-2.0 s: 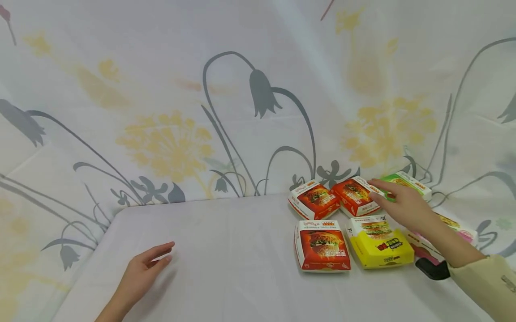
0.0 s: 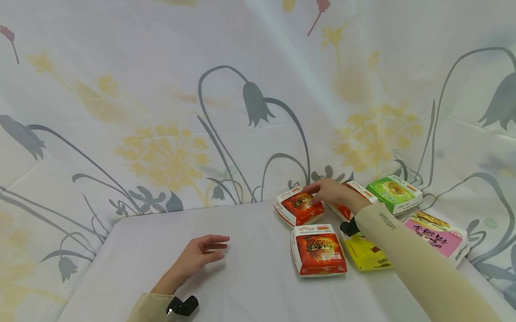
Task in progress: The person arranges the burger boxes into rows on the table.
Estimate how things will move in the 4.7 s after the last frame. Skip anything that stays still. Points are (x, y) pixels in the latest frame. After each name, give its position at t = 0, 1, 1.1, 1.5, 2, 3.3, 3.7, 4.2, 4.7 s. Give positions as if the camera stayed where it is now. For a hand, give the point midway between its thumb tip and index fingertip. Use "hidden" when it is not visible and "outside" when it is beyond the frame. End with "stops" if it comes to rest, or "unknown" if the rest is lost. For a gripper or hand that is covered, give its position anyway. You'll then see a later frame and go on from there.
red and white burger box: (299, 207) (271, 217) (268, 218) (255, 222) (240, 224) (225, 224) stops
left hand: (229, 245) (239, 231) (240, 230) (235, 227) (223, 221) (217, 218) stops
right hand: (307, 197) (279, 204) (277, 205) (263, 209) (249, 213) (239, 216) stops

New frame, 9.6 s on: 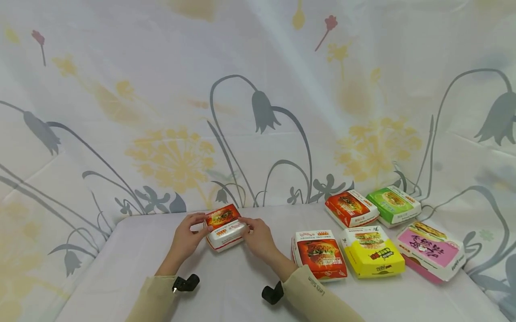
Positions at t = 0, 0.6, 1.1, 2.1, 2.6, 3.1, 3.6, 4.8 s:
right hand: (243, 225) (241, 227) (238, 226) (238, 222) (239, 223) (242, 219) (260, 218) (322, 236)

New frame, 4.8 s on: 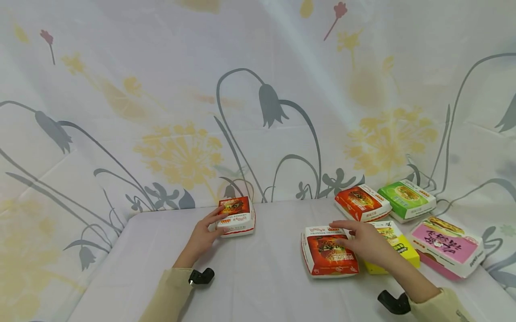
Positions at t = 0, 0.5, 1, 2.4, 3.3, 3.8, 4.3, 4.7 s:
red and white burger box: (330, 251) (328, 252) (313, 255) (255, 266) (242, 263) stops
left hand: (231, 221) (231, 221) (231, 221) (231, 218) (229, 219) (218, 232) (229, 251) (230, 254)
right hand: (332, 232) (332, 234) (318, 237) (262, 246) (250, 244) stops

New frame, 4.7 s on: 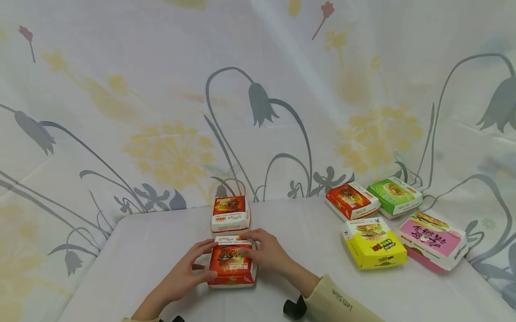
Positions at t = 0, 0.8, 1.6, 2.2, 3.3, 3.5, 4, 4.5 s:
left hand: (222, 255) (215, 251) (224, 247) (225, 249) (223, 252) (230, 253) stops
right hand: (242, 243) (247, 251) (245, 242) (242, 244) (249, 256) (247, 259) (244, 254) (242, 251)

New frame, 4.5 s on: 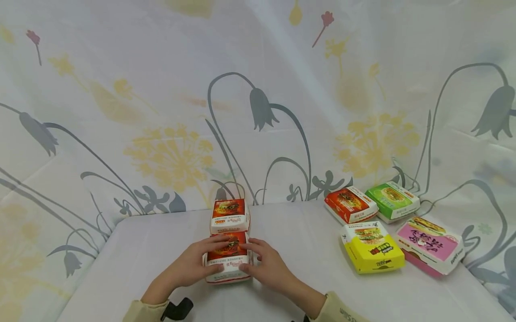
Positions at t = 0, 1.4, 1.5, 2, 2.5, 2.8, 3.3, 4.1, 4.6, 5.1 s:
red and white burger box: (351, 206) (351, 206) (351, 206) (351, 206) (351, 206) (351, 206) (351, 205) (349, 205) (339, 207) (328, 209)
right hand: (241, 254) (263, 237) (270, 232) (311, 199) (353, 179) (369, 180) (365, 193) (360, 197) (349, 201) (338, 202)

